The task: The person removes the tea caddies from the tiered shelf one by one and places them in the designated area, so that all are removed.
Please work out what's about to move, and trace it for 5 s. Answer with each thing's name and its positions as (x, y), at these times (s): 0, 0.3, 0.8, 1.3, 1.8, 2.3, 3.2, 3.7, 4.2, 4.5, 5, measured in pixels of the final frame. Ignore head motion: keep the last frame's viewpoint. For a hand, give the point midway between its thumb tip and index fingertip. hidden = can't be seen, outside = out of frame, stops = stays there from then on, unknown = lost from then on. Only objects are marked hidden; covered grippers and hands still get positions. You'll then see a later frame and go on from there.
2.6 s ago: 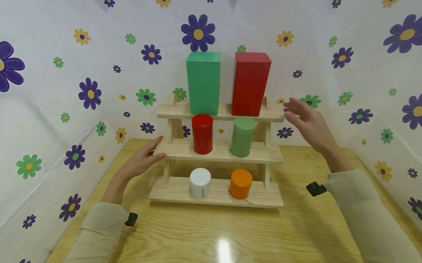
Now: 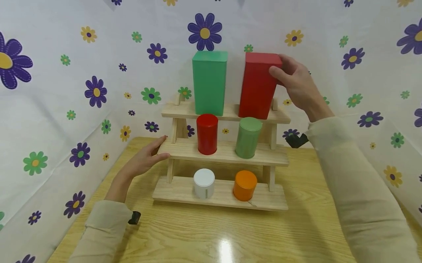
red rectangular tea tin: (260, 85) (269, 85) (291, 87) (317, 99) (336, 116) (328, 136) (304, 149) (298, 151) (296, 148) stops
right hand: (268, 64) (279, 63) (306, 64) (333, 77) (352, 96) (341, 120) (315, 134) (307, 136) stops

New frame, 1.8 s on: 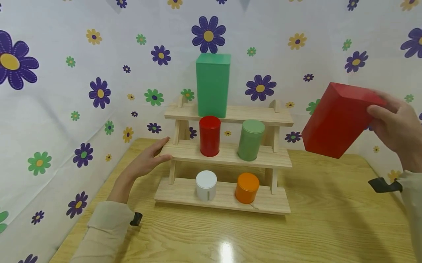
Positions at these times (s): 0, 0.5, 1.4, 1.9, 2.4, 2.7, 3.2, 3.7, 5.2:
red rectangular tea tin: (340, 119) (332, 139) (307, 152) (301, 153) (299, 150) stops
right hand: (356, 99) (345, 123) (317, 137) (310, 139) (307, 139) (307, 138) (307, 138) (318, 132) (292, 100)

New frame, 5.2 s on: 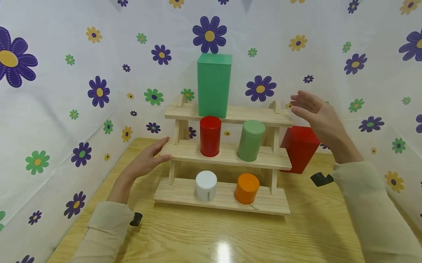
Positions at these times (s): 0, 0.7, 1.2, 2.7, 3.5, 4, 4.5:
green rectangular tea tin: (214, 85) (214, 85) (214, 85) (213, 86) (222, 82) (243, 77) (267, 76)
right hand: (293, 101) (267, 87) (253, 77) (227, 62) (237, 58) (258, 53) (283, 51)

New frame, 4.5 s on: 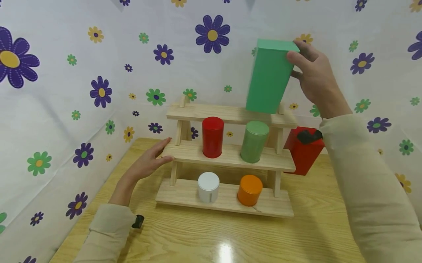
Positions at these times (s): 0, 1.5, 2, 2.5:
green rectangular tea tin: (271, 76) (352, 102) (356, 122) (360, 139)
right hand: (288, 50) (370, 81) unknown

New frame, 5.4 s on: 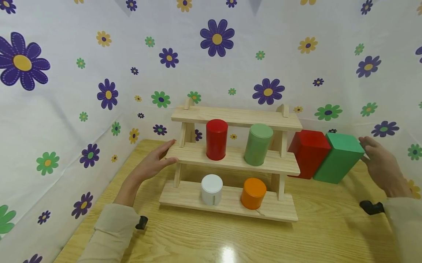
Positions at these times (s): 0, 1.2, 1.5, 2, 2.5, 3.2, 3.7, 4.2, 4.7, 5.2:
light green cylindrical tea tin: (258, 145) (258, 145) (258, 145) (258, 145) (258, 145) (258, 145) (258, 144) (258, 144) (266, 144) (292, 141)
right hand: (359, 142) (353, 129) (337, 131) (315, 136) (290, 140) (267, 135) (260, 135) (258, 135) (268, 133) (293, 132)

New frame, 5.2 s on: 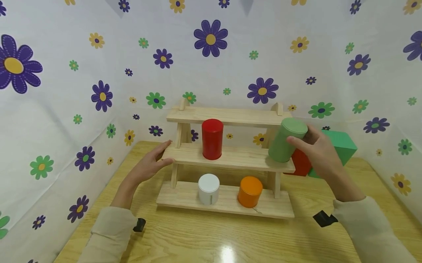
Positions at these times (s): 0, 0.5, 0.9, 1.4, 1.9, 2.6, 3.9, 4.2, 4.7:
light green cylindrical tea tin: (286, 140) (316, 144) (332, 146) (348, 150) (357, 155) (352, 161) (343, 173) (340, 175) (335, 178)
right hand: (288, 130) (319, 132) (334, 135) (350, 139) (360, 145) (354, 151) (344, 163) (339, 164) (335, 169)

